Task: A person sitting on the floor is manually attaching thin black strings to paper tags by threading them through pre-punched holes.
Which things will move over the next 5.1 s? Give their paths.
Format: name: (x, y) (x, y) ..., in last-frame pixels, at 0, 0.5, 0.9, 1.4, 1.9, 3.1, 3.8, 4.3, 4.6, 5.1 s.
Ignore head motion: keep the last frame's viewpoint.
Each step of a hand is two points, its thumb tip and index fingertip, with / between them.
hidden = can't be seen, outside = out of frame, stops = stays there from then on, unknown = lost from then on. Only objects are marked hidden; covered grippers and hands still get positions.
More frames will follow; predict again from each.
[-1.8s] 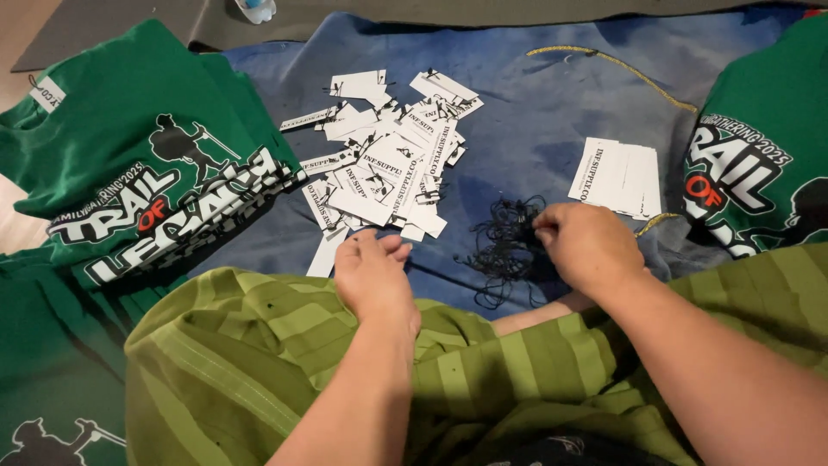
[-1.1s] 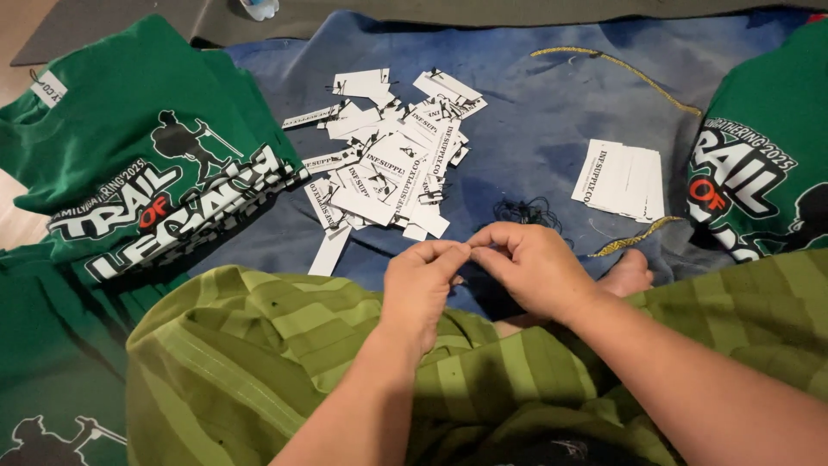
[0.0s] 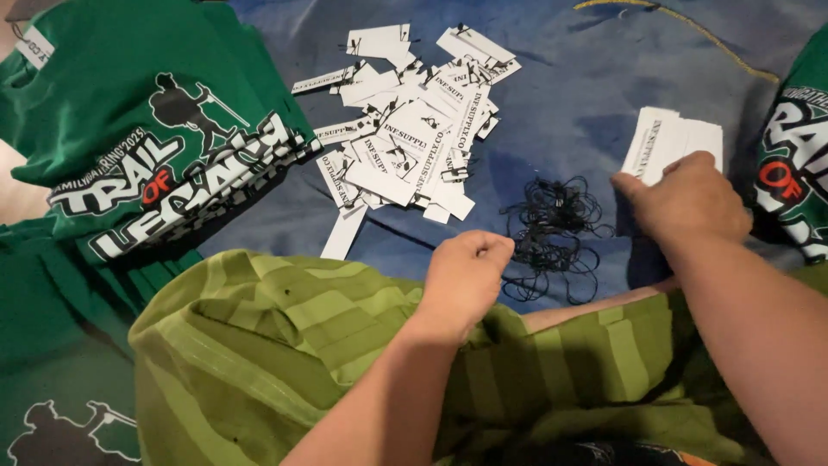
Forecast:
white printed paper tag: (646, 144) (674, 117) (686, 127) (519, 202) (497, 257) (523, 273) (524, 276) (524, 277) (524, 276) (523, 267)
white paper tag: hidden (650, 122) (635, 135) (647, 162) (647, 162) hidden hidden hidden hidden hidden
thin black string: (508, 250) (506, 242) hidden hidden hidden hidden (502, 228) (503, 231) (498, 229) hidden
left hand: (502, 248)/(509, 254) (497, 242)/(507, 247) (485, 236)/(497, 232) (487, 214)/(474, 213) (454, 221)/(453, 218) (506, 239)/(507, 239) (497, 230)/(500, 233) (498, 233)/(499, 234) (492, 234)/(493, 231) (494, 247)/(509, 228)
right hand: (620, 179)/(681, 182) (672, 163)/(692, 168) (672, 159)/(655, 175) (563, 217)/(576, 245) (560, 246)/(536, 232) (520, 245)/(523, 255) (521, 240)/(515, 242) (519, 239)/(519, 243) (515, 236)/(507, 238) (517, 233)/(532, 240)

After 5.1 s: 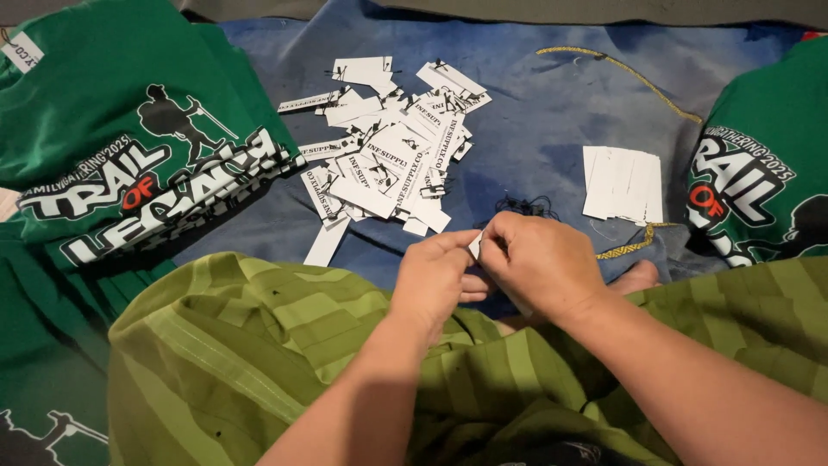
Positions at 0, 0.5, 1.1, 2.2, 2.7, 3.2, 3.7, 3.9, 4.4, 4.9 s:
white printed paper tag: (493, 269) (487, 279) (479, 292) (457, 295) (462, 286) (464, 269) (463, 280) stops
left hand: (465, 254)/(478, 237) (457, 241)/(471, 240) (490, 244)/(483, 237) (479, 229)/(483, 239) (462, 231)/(464, 237) (466, 228)/(481, 243) (459, 230)/(465, 243) (458, 232)/(461, 239) (463, 231)/(473, 246) (464, 230)/(474, 246)
right hand: (487, 240)/(499, 247) (482, 248)/(476, 246) (485, 233)/(480, 244) (477, 251)/(476, 259) (483, 248)/(483, 255) (471, 250)/(471, 258) (484, 247)/(481, 254) (485, 246)/(483, 252) (477, 250)/(477, 258) (471, 251)/(470, 259)

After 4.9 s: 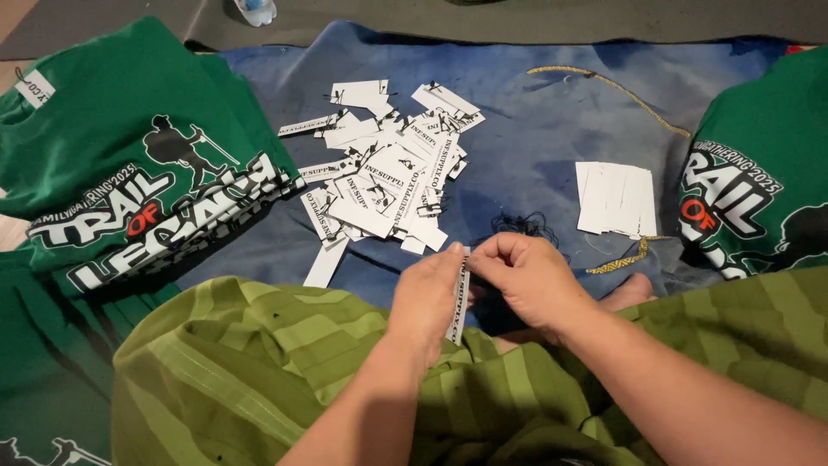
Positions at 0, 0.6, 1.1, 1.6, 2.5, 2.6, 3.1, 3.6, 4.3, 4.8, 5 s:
white printed paper tag: (459, 296) (458, 296) (457, 295) (453, 296) (457, 298) (458, 303) (462, 318) (461, 319) (490, 262) (373, 217) (373, 217)
thin black string: (466, 256) (466, 257) (464, 257) (465, 258) (462, 263) (461, 263) (453, 261) (461, 262) (511, 232) (335, 221) (335, 221)
left hand: (460, 245)/(471, 260) (455, 251)/(466, 266) (453, 251)/(465, 261) (457, 250)/(468, 267) (474, 269)/(478, 271) (468, 265)/(476, 258) (457, 261)/(466, 261) (461, 264)/(463, 259) (485, 281)/(485, 291) (479, 274)/(470, 248) (480, 281)/(474, 254)
right hand: (467, 265)/(466, 273) (480, 266)/(482, 272) (473, 265)/(472, 272) (475, 269)/(473, 276) (481, 254)/(477, 264) (471, 260)/(469, 269) (466, 266)/(461, 269) (478, 266)/(478, 278) (525, 240)/(520, 245) (522, 282)/(516, 277) (517, 277)/(519, 274)

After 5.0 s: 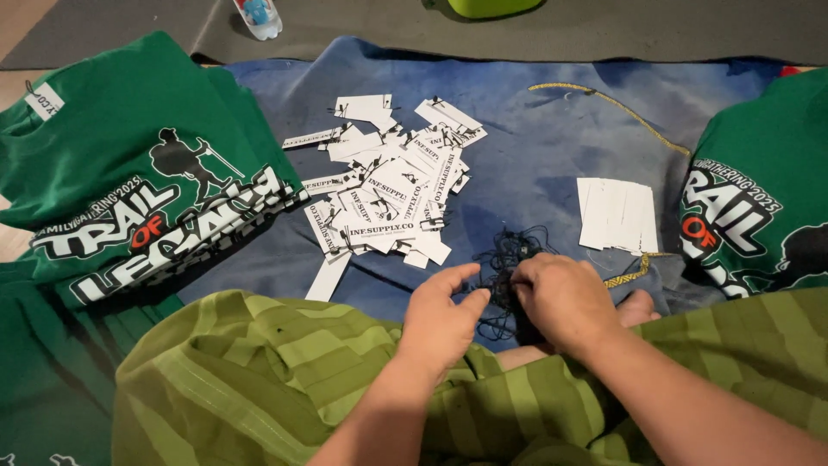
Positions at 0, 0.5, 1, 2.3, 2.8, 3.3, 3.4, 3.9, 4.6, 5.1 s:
white printed paper tag: hidden hidden hidden (612, 213) (627, 202) (467, 297) (470, 309) (492, 318) (503, 327) (502, 323)
thin black string: (510, 280) (476, 289) (491, 260) (484, 302) (477, 290) (470, 285) (469, 284) (462, 280) (457, 277) (465, 264)
left hand: (486, 296)/(479, 269) (478, 300)/(485, 284) (460, 277)/(469, 278) (479, 305)/(476, 308) (470, 291)/(474, 293) (437, 267)/(438, 259) (443, 279)/(448, 272) (463, 285)/(467, 280) (466, 287)/(472, 289) (498, 311)/(485, 266)
right hand: (522, 292)/(524, 289) (486, 291)/(475, 292) (524, 251)/(513, 254) (587, 240)/(617, 244) (637, 227)/(636, 237) (495, 286)/(499, 291) (493, 281)/(494, 278) (477, 283)/(471, 283) (471, 281)/(467, 272) (469, 275)/(467, 284)

